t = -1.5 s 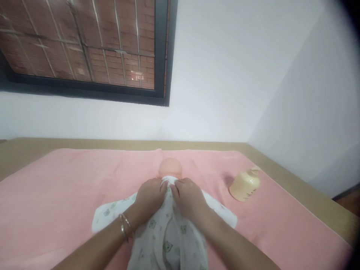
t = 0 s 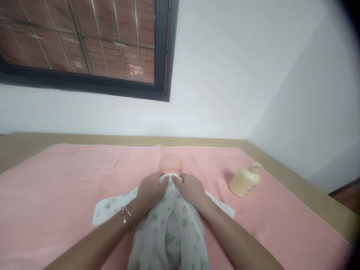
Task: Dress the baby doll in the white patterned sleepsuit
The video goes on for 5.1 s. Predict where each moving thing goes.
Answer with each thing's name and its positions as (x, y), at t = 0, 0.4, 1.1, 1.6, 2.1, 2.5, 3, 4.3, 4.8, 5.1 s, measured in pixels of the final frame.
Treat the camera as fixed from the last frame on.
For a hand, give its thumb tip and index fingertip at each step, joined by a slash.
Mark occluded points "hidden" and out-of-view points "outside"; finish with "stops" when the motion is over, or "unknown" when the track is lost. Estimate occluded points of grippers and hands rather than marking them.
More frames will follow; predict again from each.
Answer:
right hand: (174, 175)/(180, 184) (175, 175)/(179, 184) (175, 176)/(180, 184) (175, 175)/(179, 184) (172, 181)/(179, 187) (172, 182)/(178, 188) (173, 178)/(179, 189) (173, 180)/(178, 185) (171, 187)/(178, 184) (172, 182)/(180, 187)

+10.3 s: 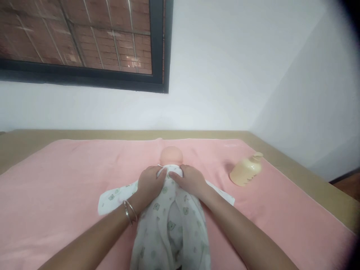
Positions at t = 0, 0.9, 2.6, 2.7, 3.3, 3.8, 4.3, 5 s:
white patterned sleepsuit: (170, 214) (170, 219) (172, 223) stops
left hand: (165, 169)/(163, 179) (164, 170)/(163, 176) (168, 171)/(168, 171) (167, 171)/(167, 170) (166, 169)/(166, 172) (166, 169)/(166, 175) (165, 170)/(165, 177) (167, 170)/(167, 173)
right hand: (171, 172)/(179, 176) (171, 174)/(178, 177) (174, 173)/(181, 169) (175, 173)/(181, 171) (173, 170)/(179, 169) stops

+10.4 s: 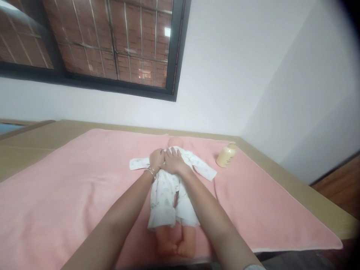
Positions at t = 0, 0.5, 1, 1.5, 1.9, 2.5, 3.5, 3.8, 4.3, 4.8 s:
right hand: (161, 162)/(166, 151) (163, 158)/(167, 150) (167, 154)/(169, 148) (167, 154)/(165, 151) (163, 159)/(166, 151) (165, 155)/(167, 150) (169, 154)/(172, 148) stops

